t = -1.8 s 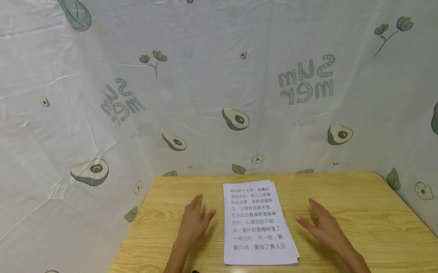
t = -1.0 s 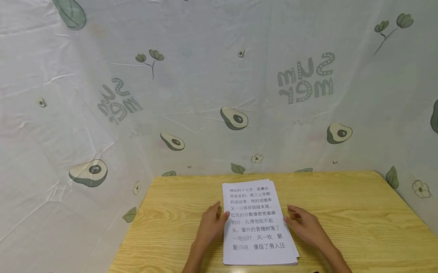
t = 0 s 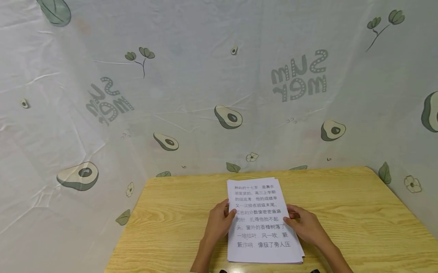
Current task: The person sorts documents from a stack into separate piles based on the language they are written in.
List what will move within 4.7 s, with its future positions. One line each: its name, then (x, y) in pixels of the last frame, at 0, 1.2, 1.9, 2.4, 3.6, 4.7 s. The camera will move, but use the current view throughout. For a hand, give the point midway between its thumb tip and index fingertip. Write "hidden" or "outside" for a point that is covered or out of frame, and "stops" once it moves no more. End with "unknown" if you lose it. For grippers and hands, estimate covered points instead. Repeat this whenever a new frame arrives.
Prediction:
white sheet with Chinese text: (260, 217) (261, 216) (262, 216) (262, 216) (241, 215) (208, 219)
left hand: (236, 204) (238, 208) (240, 206) (237, 206) (216, 208) (187, 211)
right hand: (289, 212) (291, 213) (290, 211) (290, 208) (271, 206) (237, 211)

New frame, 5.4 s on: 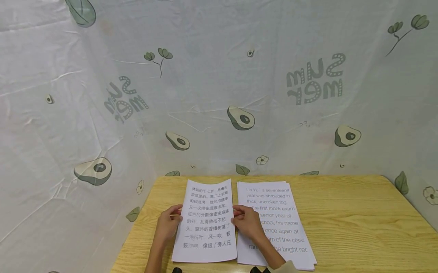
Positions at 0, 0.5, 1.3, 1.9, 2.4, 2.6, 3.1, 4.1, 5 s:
left hand: (186, 211) (185, 212) (205, 208) (235, 208) (242, 207) (243, 209) (244, 210) (247, 208) (248, 207)
right hand: (236, 214) (235, 215) (259, 213) (286, 212) (302, 212) (302, 215) (298, 215) (298, 215) (306, 211)

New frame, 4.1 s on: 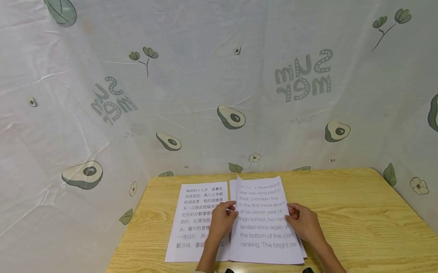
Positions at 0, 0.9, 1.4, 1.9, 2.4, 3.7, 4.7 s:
white sheet with English text: (264, 217) (268, 214) (276, 212) (284, 213) (294, 213) (322, 216) (328, 219)
left hand: (241, 207) (242, 205) (248, 203) (256, 203) (265, 203) (293, 206) (299, 208)
right hand: (291, 211) (298, 207) (306, 204) (315, 204) (325, 204) (356, 207) (362, 212)

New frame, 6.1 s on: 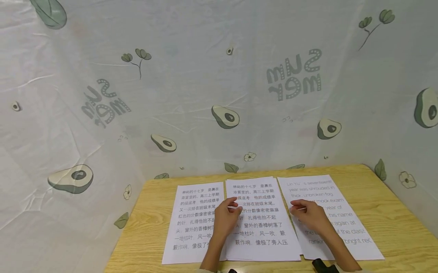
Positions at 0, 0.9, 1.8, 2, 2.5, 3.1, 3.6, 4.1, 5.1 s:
white sheet with Chinese text: (258, 216) (257, 215) (258, 215) (258, 215) (258, 215) (258, 215) (258, 216) (257, 214) (250, 211)
left hand: (244, 203) (232, 204) (235, 209) (234, 208) (234, 209) (234, 208) (235, 207) (234, 208) (224, 205)
right hand: (294, 206) (289, 209) (288, 211) (287, 211) (287, 210) (286, 210) (285, 209) (285, 207) (279, 203)

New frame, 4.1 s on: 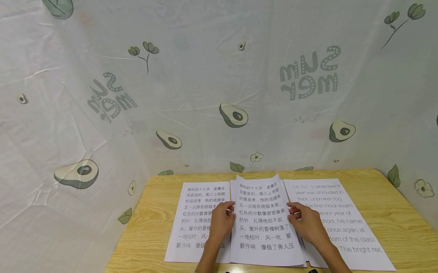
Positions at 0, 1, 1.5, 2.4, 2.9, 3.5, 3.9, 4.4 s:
white sheet with Chinese text: (263, 217) (255, 213) (242, 214) (219, 216) (209, 218) (203, 218) stops
left hand: (239, 209) (229, 205) (217, 207) (196, 209) (187, 209) (181, 210) (179, 210) (182, 207)
right hand: (292, 210) (286, 206) (272, 208) (248, 211) (238, 213) (233, 213) (232, 213) (239, 213)

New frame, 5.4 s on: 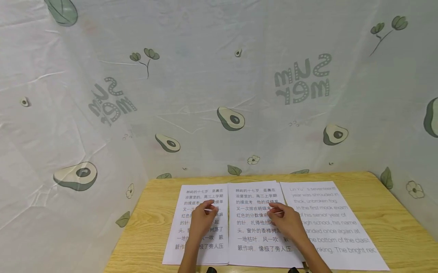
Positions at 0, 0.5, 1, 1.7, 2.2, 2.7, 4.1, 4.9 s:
white sheet with Chinese text: (259, 221) (259, 221) (259, 221) (260, 220) (260, 220) (260, 219) (254, 215) (239, 214)
left hand: (221, 205) (232, 205) (235, 206) (236, 210) (236, 209) (238, 207) (227, 206) (214, 204)
right hand: (272, 209) (285, 209) (292, 210) (291, 214) (291, 213) (288, 211) (284, 206) (270, 205)

